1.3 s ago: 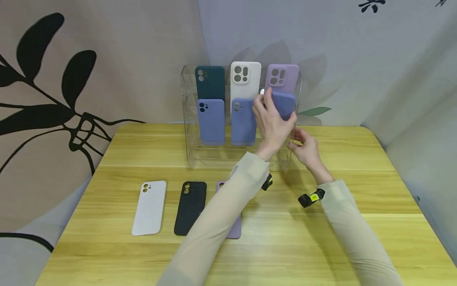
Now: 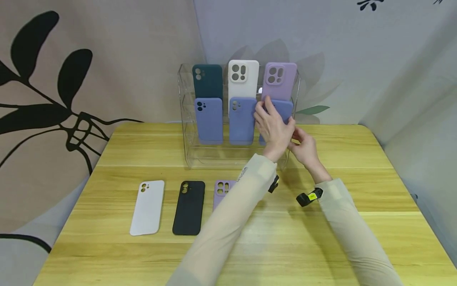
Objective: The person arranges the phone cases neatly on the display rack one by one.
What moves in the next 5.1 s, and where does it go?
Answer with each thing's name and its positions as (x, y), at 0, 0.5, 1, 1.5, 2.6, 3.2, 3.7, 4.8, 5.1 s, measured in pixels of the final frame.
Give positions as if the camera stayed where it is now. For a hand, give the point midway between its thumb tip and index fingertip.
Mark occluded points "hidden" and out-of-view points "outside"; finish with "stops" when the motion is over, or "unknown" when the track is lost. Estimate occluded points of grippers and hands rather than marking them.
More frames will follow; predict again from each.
left hand: (274, 105) (274, 105) (271, 106) (252, 114) (198, 145) (156, 167) (150, 183) (151, 188) (152, 182)

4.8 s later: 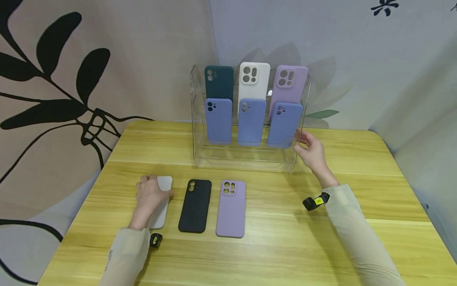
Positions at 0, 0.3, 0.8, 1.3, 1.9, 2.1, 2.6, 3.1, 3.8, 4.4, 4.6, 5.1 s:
small white phone case: (156, 202) (158, 198) (166, 186) (180, 174) (195, 159) (200, 150) (217, 135) (216, 137) (215, 142) (215, 144) stops
left hand: (159, 185) (161, 179) (168, 167) (179, 155) (194, 139) (199, 131) (215, 119) (215, 121) (214, 129) (216, 131) stops

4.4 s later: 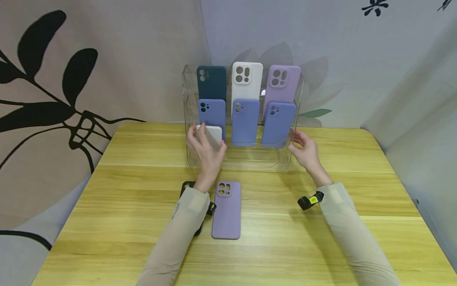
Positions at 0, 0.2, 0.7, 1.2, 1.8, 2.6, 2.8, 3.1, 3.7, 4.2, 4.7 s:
left hand: (209, 132) (209, 134) (211, 134) (209, 135) (205, 140) (191, 160) (191, 169) (191, 177) (192, 187) stops

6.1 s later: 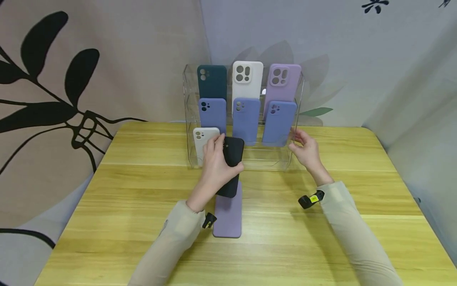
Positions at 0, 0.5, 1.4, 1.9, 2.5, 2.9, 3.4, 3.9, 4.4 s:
black phone case: (229, 167) (241, 146) (244, 134) (244, 138) (243, 143) (240, 145) stops
left hand: (228, 147) (239, 128) (247, 120) (246, 124) (245, 131) (243, 133) (242, 137) (238, 148) (229, 165)

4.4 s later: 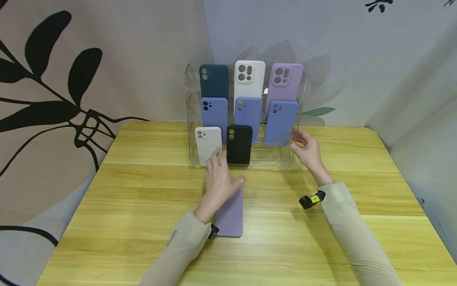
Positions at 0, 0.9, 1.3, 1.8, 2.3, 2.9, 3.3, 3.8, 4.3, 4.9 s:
lilac phone case: (229, 208) (229, 208) (229, 209) (228, 209) (230, 208) (240, 195) (249, 182) (258, 165) (271, 138) (277, 133)
left hand: (230, 164) (231, 190) (232, 193) (233, 195) (237, 191) (245, 178) (252, 165) (260, 148) (274, 122) (279, 118)

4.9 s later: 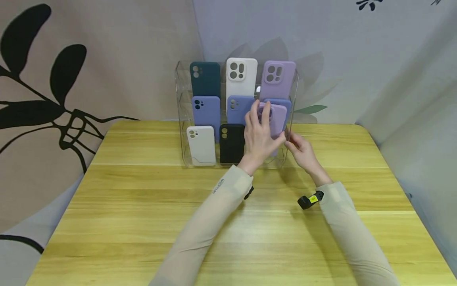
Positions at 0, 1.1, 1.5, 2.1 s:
lilac phone case: (270, 132) (269, 141) stops
left hand: (272, 117) (271, 129) (270, 132) (270, 134)

